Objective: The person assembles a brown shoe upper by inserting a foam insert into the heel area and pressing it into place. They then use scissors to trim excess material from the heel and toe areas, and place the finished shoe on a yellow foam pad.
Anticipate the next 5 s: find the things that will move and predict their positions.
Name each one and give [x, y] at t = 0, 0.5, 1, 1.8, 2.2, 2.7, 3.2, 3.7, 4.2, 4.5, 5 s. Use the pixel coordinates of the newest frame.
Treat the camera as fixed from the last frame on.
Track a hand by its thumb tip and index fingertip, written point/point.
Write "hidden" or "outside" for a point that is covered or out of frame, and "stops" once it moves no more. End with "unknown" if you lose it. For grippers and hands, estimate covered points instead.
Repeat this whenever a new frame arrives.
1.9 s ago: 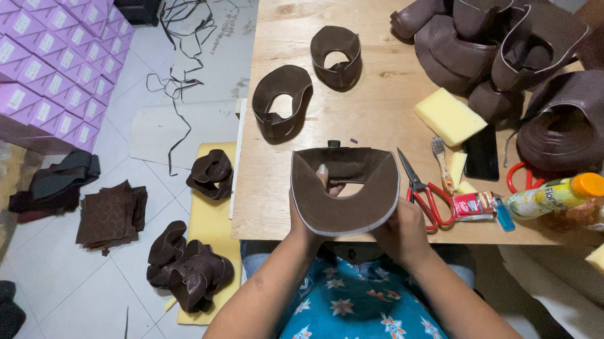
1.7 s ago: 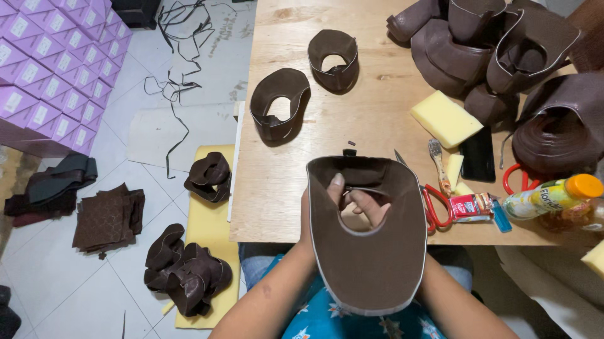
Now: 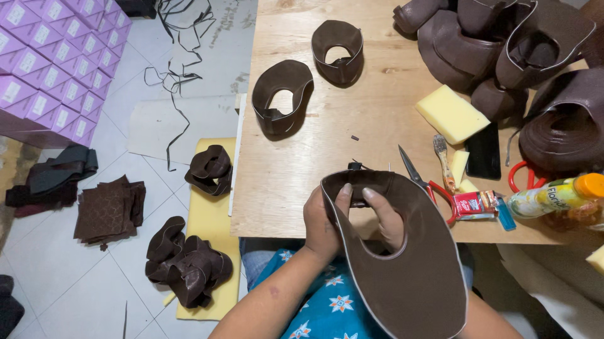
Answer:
brown leather shoe upper: [396, 250] [382, 245] [369, 236] [337, 226] [319, 242] [344, 224] [367, 173] [380, 178] [385, 181] [379, 183] [362, 171]
left hand: [346, 185]/[350, 186] [348, 189]/[352, 190] [343, 188]/[351, 187] [333, 190]/[341, 188] [342, 197]/[348, 204] [339, 189]/[350, 185] [344, 171]/[348, 163] [349, 178]/[346, 162] [347, 185]/[340, 177] [352, 188]/[345, 172] [343, 180]/[348, 176]
right hand: [366, 193]/[357, 190] [369, 187]/[350, 192] [371, 188]/[361, 187] [364, 202]/[361, 191] [357, 209]/[358, 199] [360, 189]/[358, 181] [359, 177]/[352, 170] [376, 176]/[366, 175] [383, 180]/[373, 181] [376, 185]/[368, 182] [370, 178]/[367, 168]

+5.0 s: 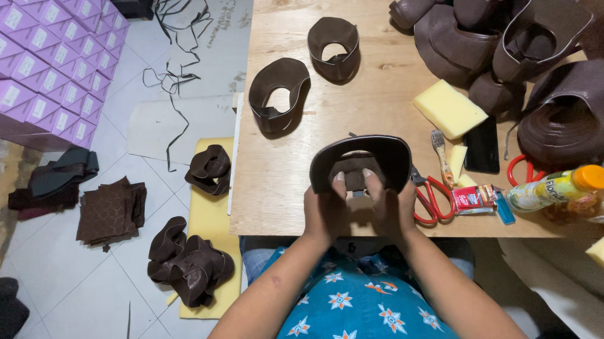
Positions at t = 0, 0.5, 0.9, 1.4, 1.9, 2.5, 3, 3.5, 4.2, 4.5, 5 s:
brown leather shoe upper: [361, 168] [380, 176] [391, 186] [365, 196] [349, 232] [342, 235] [355, 202] [342, 164] [333, 172] [340, 167] [348, 163]
left hand: [341, 177]/[346, 173] [345, 180]/[345, 162] [350, 185]/[339, 165] [345, 187]/[349, 169] [339, 194]/[342, 190] [325, 180]/[323, 171] [318, 153]/[338, 156] [333, 195]/[340, 160] [326, 178]/[331, 156] [330, 179]/[330, 162] [333, 169]/[336, 182]
right hand: [368, 175]/[365, 164] [363, 180]/[359, 173] [364, 196]/[363, 188] [383, 189]/[384, 185] [355, 191]/[358, 184] [356, 198]/[361, 195] [381, 169]/[375, 156] [354, 193]/[351, 182] [346, 210]/[346, 203] [351, 212]/[352, 202] [343, 217]/[351, 216]

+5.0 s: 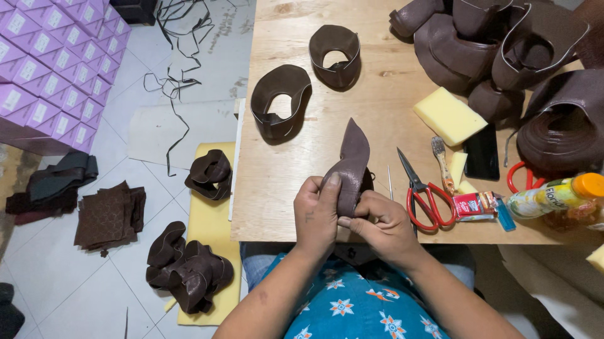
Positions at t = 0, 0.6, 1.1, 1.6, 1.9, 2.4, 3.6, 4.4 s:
brown leather shoe upper: [349, 169] [354, 169] [343, 188] [320, 150] [177, 169] [188, 166] [210, 183] [210, 183]
brown leather shoe upper: [281, 103] [281, 103] [281, 103] [281, 103] [281, 103] [281, 103] [281, 103] [296, 123]
left hand: [335, 175]/[337, 188] [338, 174]/[337, 193] [311, 162]/[326, 166] [278, 183]/[276, 165] [175, 201]/[180, 199] [184, 185]/[186, 187] [223, 178]/[211, 188] [315, 156]/[312, 142]
right hand: [344, 223]/[352, 223] [350, 214]/[356, 217] [345, 236]/[347, 225] [341, 225]/[331, 218] [331, 202]/[328, 187] [317, 182]/[317, 170] [343, 198]/[345, 183] [328, 169]/[330, 162]

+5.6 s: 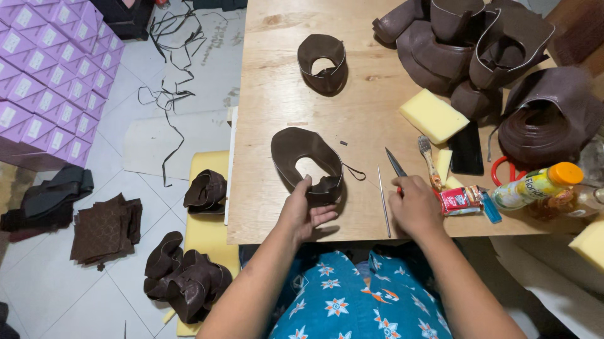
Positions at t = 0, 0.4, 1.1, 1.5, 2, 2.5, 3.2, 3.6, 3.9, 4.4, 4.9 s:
brown leather shoe upper: [308, 166] [288, 138] [326, 147] [328, 153] [322, 156] [322, 158] [284, 168] [288, 178] [289, 177] [294, 189] [316, 187]
red-handled scissors: [401, 177] [404, 184] [366, 215] [362, 210] [359, 206] [357, 205] [405, 186] [408, 185] [410, 192] stops
small yellow foam insert: [444, 164] [444, 164] [444, 164] [444, 164] [444, 164] [444, 164] [444, 164] [444, 164] [443, 157] [441, 150] [362, 158]
left hand: [310, 176]/[327, 184] [313, 174]/[302, 157] [314, 160]/[298, 138] [318, 163]/[302, 141] [314, 165]/[300, 144] [314, 167]/[301, 146] [314, 182]/[314, 184] [327, 197]/[331, 221] [324, 178]/[314, 175] [336, 184]/[328, 169] [354, 178]/[340, 160]
right hand: [393, 196]/[395, 185] [414, 208]/[422, 188] [365, 229]/[364, 227] [360, 219]/[356, 221] [358, 219]/[358, 223] [362, 224]/[359, 225] [404, 203]/[418, 196] [401, 202]/[418, 200] [433, 173]/[439, 175] [440, 161]/[453, 151] [355, 176]/[370, 153]

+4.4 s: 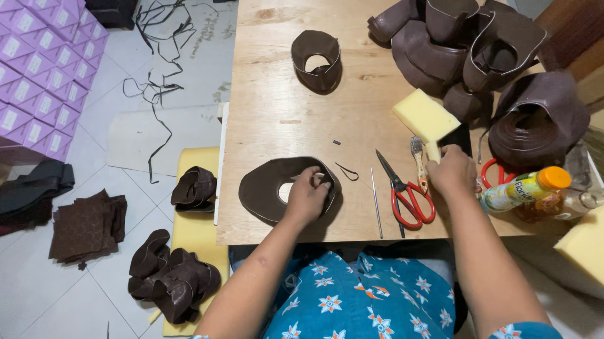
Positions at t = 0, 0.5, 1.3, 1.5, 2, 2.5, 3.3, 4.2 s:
brown leather shoe upper: [286, 188] [308, 186] [310, 191] [310, 194] [313, 194] [312, 202] [315, 198] [321, 195]
small yellow foam insert: [433, 152] [356, 158] [363, 166] [364, 169] [356, 160] [355, 165] [342, 168] [363, 205]
left hand: [328, 184]/[321, 168] [346, 178]/[333, 159] [347, 177]/[328, 163] [346, 180]/[326, 166] [348, 181]/[340, 174] [346, 181]/[334, 169] [348, 178]/[340, 167] [358, 191]/[354, 172]
right hand: [431, 162]/[443, 152] [347, 176]/[363, 153] [351, 184]/[370, 165] [359, 183]/[371, 168] [357, 177]/[367, 157] [354, 180]/[362, 175] [353, 174]/[361, 166] [367, 193]/[372, 189]

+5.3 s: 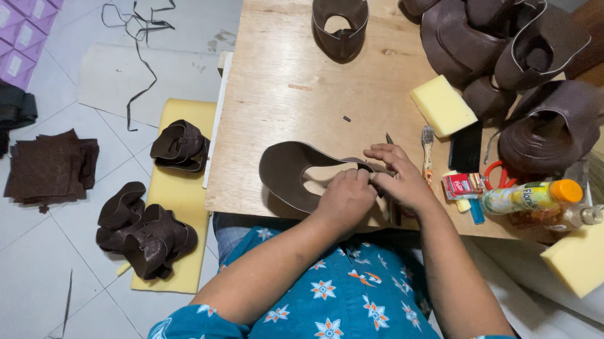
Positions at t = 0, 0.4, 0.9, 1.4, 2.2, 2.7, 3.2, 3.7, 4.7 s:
brown leather shoe upper: [319, 177] [318, 178] [379, 172] [366, 165] [313, 185] [319, 184] stops
small yellow foam insert: hidden hidden hidden hidden [359, 174] [366, 184] [360, 176] [359, 158] hidden
left hand: [367, 198]/[365, 198] [366, 204]/[365, 203] [369, 207]/[365, 210] [365, 201]/[369, 192] [352, 163]/[352, 169] [355, 170]/[351, 169] [345, 166]/[342, 170] [346, 168]/[343, 172] [350, 167]/[346, 171]
right hand: [380, 177]/[370, 154] [348, 168]/[349, 156] [411, 176]/[409, 169] [402, 174]/[400, 164] [366, 156]/[370, 156] [362, 164]/[362, 152] [365, 160]/[371, 150] [362, 163]/[368, 158] [358, 161]/[365, 160]

